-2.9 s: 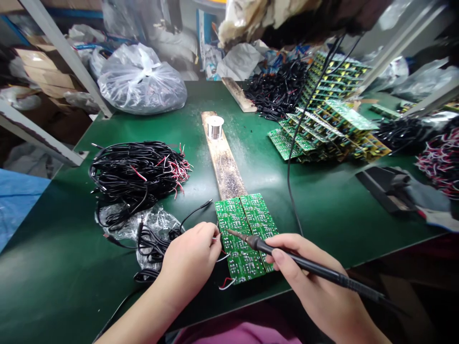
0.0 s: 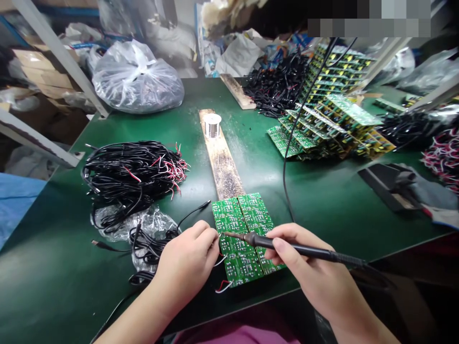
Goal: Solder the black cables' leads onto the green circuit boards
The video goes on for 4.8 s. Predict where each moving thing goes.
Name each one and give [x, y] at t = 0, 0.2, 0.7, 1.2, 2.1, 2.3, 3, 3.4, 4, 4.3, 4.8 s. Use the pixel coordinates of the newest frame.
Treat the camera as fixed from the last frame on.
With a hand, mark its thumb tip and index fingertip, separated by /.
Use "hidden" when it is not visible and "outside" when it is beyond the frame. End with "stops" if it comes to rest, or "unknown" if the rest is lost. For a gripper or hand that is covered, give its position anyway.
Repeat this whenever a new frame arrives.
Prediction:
black soldering iron: [300, 249] [300, 258] [306, 255] [308, 256] [314, 247] [307, 242] [274, 210] [271, 208] [279, 232] [277, 232] [285, 218]
black cable with red and white leads: [148, 263] [148, 264] [146, 265] [147, 267] [184, 260] stops
black cable with red and white leads: [149, 242] [149, 243] [149, 243] [148, 244] [145, 252] [138, 239] [143, 239] stops
left hand: [216, 238]/[216, 244] [216, 239]/[215, 244] [216, 238]/[215, 243] [216, 238]/[215, 243] [201, 212]/[202, 221] [205, 214]/[208, 220] [209, 213]/[207, 220] [209, 214]/[208, 221] stops
right hand: [276, 240]/[269, 242] [273, 247]/[266, 248] [283, 245]/[277, 242] [282, 246]/[276, 243] [294, 238]/[284, 235] [284, 233]/[277, 229] [254, 205]/[250, 201] [252, 204]/[249, 199] [258, 225]/[254, 225] [256, 226]/[252, 224] [265, 210]/[261, 208]

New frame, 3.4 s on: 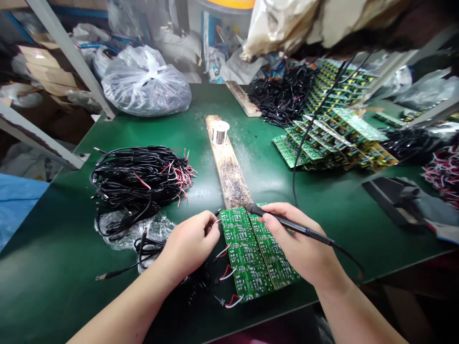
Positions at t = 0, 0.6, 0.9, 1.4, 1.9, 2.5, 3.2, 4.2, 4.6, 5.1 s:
black soldering iron: [285, 223] [295, 249] [293, 249] [301, 234] [305, 245] [318, 253] [299, 250] [335, 258] [322, 259] [331, 264]
black cable with red and white leads: [149, 248] [149, 250] [149, 250] [149, 249] [149, 249] [150, 250] [151, 249] [150, 251] [166, 253] [166, 253]
small bunch of black cables: hidden hidden hidden hidden hidden hidden hidden hidden [134, 185] [93, 189]
left hand: [218, 224]/[217, 231] [218, 227]/[218, 232] [218, 228]/[217, 232] [218, 227]/[217, 233] [218, 228]/[217, 232] [221, 230]/[219, 235] [223, 230]/[219, 235] [223, 229]/[220, 236] [168, 198]/[156, 192] [87, 176]/[94, 170]
right hand: [265, 217]/[262, 211] [273, 240]/[267, 239] [271, 241]/[265, 239] [280, 225]/[275, 222] [282, 235]/[276, 229] [294, 242]/[286, 236] [278, 240]/[271, 238] [322, 250]/[319, 237] [308, 256]/[309, 243] [320, 262]/[319, 248]

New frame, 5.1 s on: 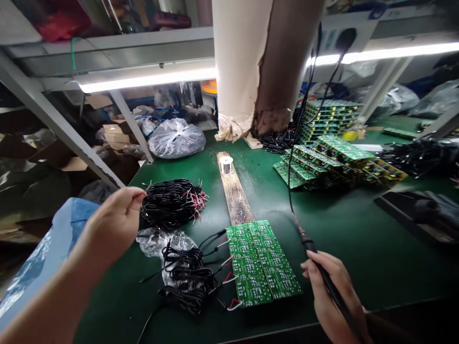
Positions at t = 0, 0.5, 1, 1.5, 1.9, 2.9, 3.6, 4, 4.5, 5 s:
black soldering iron: [321, 271] [322, 272] [318, 273] [320, 275] [320, 276] [321, 281] [325, 284] [325, 282] [284, 300] [286, 295]
small bunch of black cables: [147, 205] [149, 211] [152, 228] [169, 261] [142, 231] [163, 273] [174, 282] [184, 287] [181, 298] [181, 297]
left hand: [146, 198]/[148, 195] [153, 218]/[156, 215] [166, 220]/[167, 221] [193, 247]/[191, 252] [164, 214]/[160, 216] [194, 241]/[188, 251] [209, 261]/[205, 267] [217, 257]/[216, 258] [257, 292]/[257, 303] [253, 294]/[252, 304]
right hand: [312, 270]/[310, 257] [312, 271]/[309, 257] [309, 270]/[305, 257] [308, 271]/[304, 257] [308, 270]/[304, 256] [309, 270]/[304, 257] [310, 270]/[305, 256] [311, 270]/[306, 257] [278, 297]/[266, 286] [279, 298]/[265, 285]

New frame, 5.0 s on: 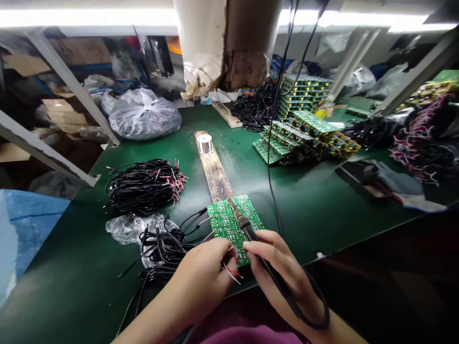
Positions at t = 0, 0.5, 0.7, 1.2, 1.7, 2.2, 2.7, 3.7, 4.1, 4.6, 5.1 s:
black soldering iron: [261, 253] [253, 259] [252, 257] [255, 255] [357, 285] [354, 293] [348, 293] [349, 300] [350, 301] [350, 294] [299, 258]
small bunch of black cables: [159, 274] [158, 275] [157, 274] [158, 273] [176, 267] [180, 264] stops
left hand: [232, 258]/[231, 267] [233, 251]/[234, 258] [234, 251]/[237, 256] [225, 246]/[227, 251] [244, 258]/[245, 261] [246, 259]/[244, 262] [244, 260]/[241, 265] [244, 258]/[241, 266] [244, 258]/[241, 266] [244, 259]/[242, 267] [242, 259]/[253, 262]
right hand: [255, 257]/[242, 248] [252, 260]/[236, 250] [253, 261]/[235, 252] [251, 252]/[243, 244] [338, 276]/[328, 262] [320, 278]/[312, 274] [315, 278]/[308, 272] [318, 284]/[308, 275] [320, 286]/[311, 276] [321, 280]/[312, 271] [282, 255]/[281, 240]

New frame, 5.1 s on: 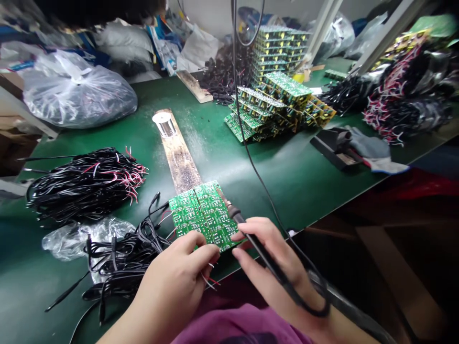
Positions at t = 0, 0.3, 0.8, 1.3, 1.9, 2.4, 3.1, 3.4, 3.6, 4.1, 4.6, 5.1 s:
black soldering iron: [262, 250] [242, 245] [234, 242] [247, 205] [214, 177] [214, 178] [305, 234] [327, 273] [318, 276] [313, 276] [321, 275] [316, 279]
small bunch of black cables: [120, 283] [119, 282] [116, 277] [118, 268] [121, 264] [121, 265] [127, 274] stops
left hand: [206, 257]/[220, 256] [206, 255]/[221, 256] [210, 248]/[215, 252] [208, 247]/[213, 252] [206, 245]/[212, 252] [206, 247]/[212, 253] [212, 259]/[218, 258] [213, 258]/[217, 256] [214, 258]/[216, 259] stops
right hand: [245, 249]/[241, 234] [232, 247]/[222, 231] [229, 241]/[218, 227] [227, 204]/[220, 198] [197, 176]/[193, 174] [197, 176]/[192, 174] [280, 228]/[272, 217] [298, 264]/[288, 256] [291, 267]/[280, 260] [286, 267]/[276, 261] [295, 266]/[283, 256] [292, 267]/[279, 265]

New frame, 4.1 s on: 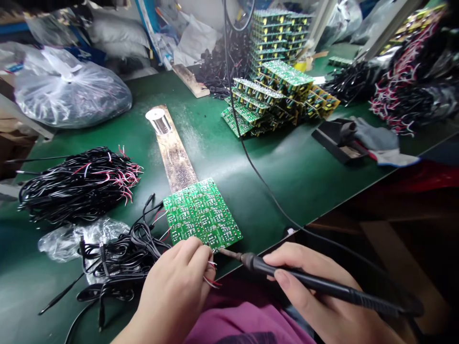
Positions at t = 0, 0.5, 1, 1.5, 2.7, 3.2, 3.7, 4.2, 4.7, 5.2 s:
black soldering iron: [310, 281] [319, 280] [312, 284] [310, 289] [302, 278] [294, 260] [286, 261] [280, 259] [281, 260] [287, 258]
small bunch of black cables: [119, 277] [119, 277] [119, 277] [120, 278] [117, 278] [108, 264] stops
left hand: [206, 259]/[209, 262] [206, 258]/[209, 260] [205, 259]/[209, 262] [206, 258]/[209, 261] [205, 256]/[209, 256] [192, 233]/[199, 234] [196, 233]/[196, 238] [194, 235]/[196, 240] stops
right hand: [281, 271]/[270, 264] [291, 269]/[278, 259] [287, 270]/[272, 269] [285, 275]/[272, 275] [273, 265]/[263, 256] [273, 254]/[263, 242] [265, 255]/[255, 241] [259, 253]/[250, 241] [261, 253]/[251, 242] [264, 252]/[255, 240]

